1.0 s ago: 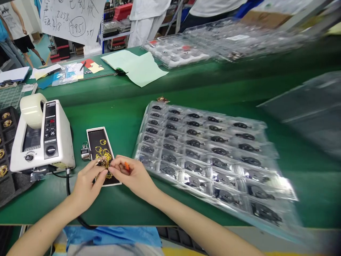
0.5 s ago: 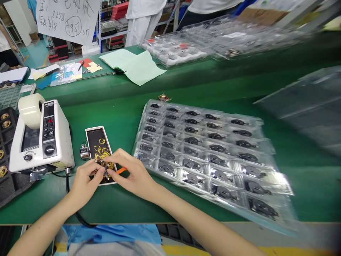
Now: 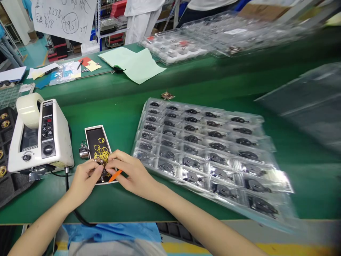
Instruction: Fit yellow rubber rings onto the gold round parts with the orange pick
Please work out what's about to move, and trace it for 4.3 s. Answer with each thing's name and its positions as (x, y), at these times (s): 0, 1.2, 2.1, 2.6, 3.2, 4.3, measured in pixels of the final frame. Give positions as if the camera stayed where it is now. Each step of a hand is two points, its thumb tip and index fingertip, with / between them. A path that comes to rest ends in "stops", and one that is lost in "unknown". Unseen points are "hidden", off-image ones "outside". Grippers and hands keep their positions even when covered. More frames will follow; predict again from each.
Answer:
orange pick: (116, 175) (118, 178) (118, 179) (120, 175) (121, 174) (134, 157)
gold round watch case: (103, 168) (101, 167) (103, 169) (103, 169) (95, 161) (102, 165)
left hand: (102, 166)/(100, 178) (101, 164)/(97, 176) (104, 166)/(99, 178) (105, 168)/(101, 182) (98, 159)/(98, 171) (105, 167)/(107, 161)
right hand: (110, 168)/(109, 174) (111, 167)/(105, 169) (111, 166)/(108, 171) (115, 163)/(111, 166) (115, 160)/(112, 165) (115, 157)/(114, 162)

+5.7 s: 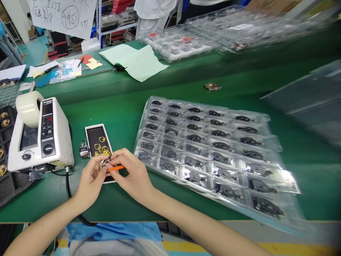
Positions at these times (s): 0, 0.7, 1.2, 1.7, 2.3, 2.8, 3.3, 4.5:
orange pick: (117, 168) (122, 180) (121, 181) (119, 181) (119, 182) (118, 177) (111, 171) (124, 185)
gold round watch case: (105, 164) (107, 168) (104, 170) (104, 169) (104, 170) (102, 166) (101, 162) (105, 174)
left hand: (109, 168)/(108, 159) (104, 168)/(111, 168) (110, 167)/(104, 167) (109, 172)/(108, 163) (106, 171)/(108, 163) (108, 169)/(107, 161) (109, 167)/(104, 157) (107, 170)/(102, 171)
right hand: (111, 163)/(110, 168) (111, 168)/(112, 169) (111, 167)/(107, 168) (111, 167)/(106, 167) (111, 170)/(106, 168) (110, 166)/(108, 167) (105, 164)/(105, 162) (111, 172)/(110, 169)

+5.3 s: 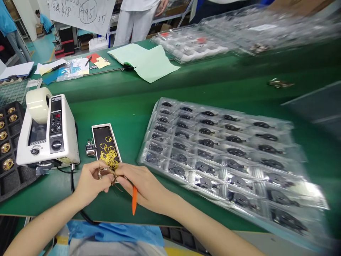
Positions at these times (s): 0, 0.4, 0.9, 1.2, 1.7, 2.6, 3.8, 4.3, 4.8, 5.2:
orange pick: (135, 198) (104, 157) (98, 152) (123, 145) (128, 161) (139, 161) (136, 165) (135, 164) (137, 163) (140, 162)
gold round watch case: (109, 175) (117, 205) (109, 193) (94, 165) (106, 162) (110, 165) (114, 181) (113, 180) (112, 175) (121, 192)
round metal case back: hidden hidden hidden hidden hidden (111, 161) (112, 177) (112, 176) (111, 171) (121, 185)
left hand: (116, 177)/(108, 178) (126, 209)/(124, 212) (122, 191)/(117, 190) (108, 162)/(104, 167) (100, 162)/(110, 158) (43, 173)/(47, 182) (111, 175)/(106, 189) (106, 175)/(105, 189) (93, 170)/(91, 180) (131, 188)/(130, 170)
right hand: (118, 177)/(121, 186) (98, 152)/(95, 147) (97, 150)/(90, 139) (113, 141)/(109, 139) (107, 161)/(114, 173) (114, 163)/(119, 170) (122, 172)/(122, 180) (120, 173)/(121, 181) (119, 169)/(121, 177) (126, 177)/(120, 180)

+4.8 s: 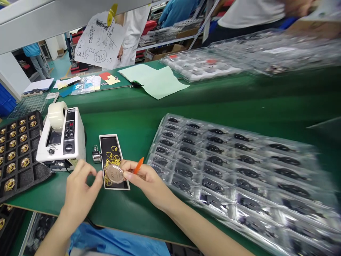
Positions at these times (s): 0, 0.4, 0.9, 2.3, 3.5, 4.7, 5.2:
orange pick: (137, 168) (140, 167) (142, 173) (147, 166) (143, 190) (148, 180) (119, 178)
gold round watch case: (115, 174) (120, 188) (123, 201) (154, 115) stops
gold round watch case: (25, 163) (25, 163) (25, 163) (104, 160) (105, 163) (106, 172) (108, 168)
round metal case back: (115, 174) (123, 187) (129, 197) hidden hidden hidden hidden
left hand: (99, 172)/(97, 181) (132, 191)/(132, 174) (84, 193)/(90, 190) (102, 156)/(105, 149) (103, 162)/(107, 154) (114, 171)/(110, 169) (111, 177)/(112, 161)
right hand: (122, 171)/(124, 181) (126, 178)/(123, 183) (133, 184)/(134, 194) (129, 160)/(123, 163) (119, 177)/(112, 176) (132, 169)/(121, 171) (115, 168)/(112, 170)

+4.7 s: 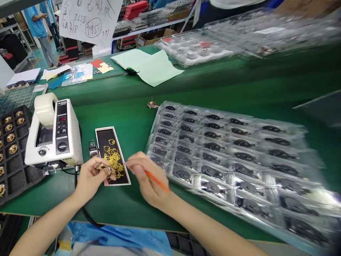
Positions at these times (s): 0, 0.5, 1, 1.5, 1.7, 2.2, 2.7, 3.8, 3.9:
orange pick: (151, 176) (118, 175) (120, 175) (132, 154) (149, 158) (214, 175) hidden (128, 159) (128, 159)
gold round watch case: (105, 170) (105, 165) (111, 169) (94, 160) (97, 159) (100, 161) (105, 164) (111, 163) (111, 163)
left hand: (113, 168)/(108, 166) (109, 174)/(110, 157) (112, 177)/(115, 157) (99, 161)/(99, 151) (101, 160)/(99, 153) (104, 161)/(100, 153) (111, 171)/(109, 155) (115, 173)/(116, 156) (115, 173)/(116, 156)
right hand: (134, 166)/(121, 168) (114, 165)/(111, 167) (115, 165)/(113, 171) (121, 155)/(129, 163) (138, 154)/(134, 158) (212, 172)/(223, 183) unknown

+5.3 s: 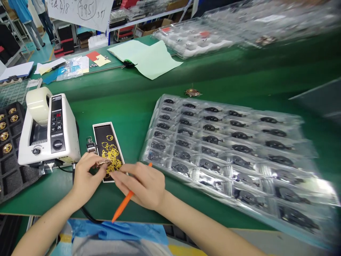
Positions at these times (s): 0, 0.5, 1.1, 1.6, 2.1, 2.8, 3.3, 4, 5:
orange pick: (129, 196) (120, 179) (121, 183) (119, 180) (133, 189) (130, 186) (134, 164) (141, 161) (133, 167)
gold round watch case: (102, 164) (106, 168) (107, 170) (107, 169) (106, 170) (102, 170) (102, 165) (115, 160) (116, 178)
round metal case back: hidden hidden hidden hidden hidden hidden hidden (114, 159) (116, 178)
left hand: (104, 163)/(108, 164) (114, 168)/(112, 160) (107, 170)/(112, 162) (107, 170)/(111, 162) (110, 165)/(102, 165) (113, 169)/(104, 171) (110, 164)/(108, 171) (62, 174)/(73, 169) (108, 178)/(106, 192)
right hand: (114, 173)/(107, 175) (114, 165)/(107, 165) (114, 167)/(109, 169) (113, 167)/(109, 167) (116, 165)/(117, 167) (112, 170)/(118, 180) (114, 158)/(124, 176) (118, 160)/(129, 172) (129, 178)/(125, 183)

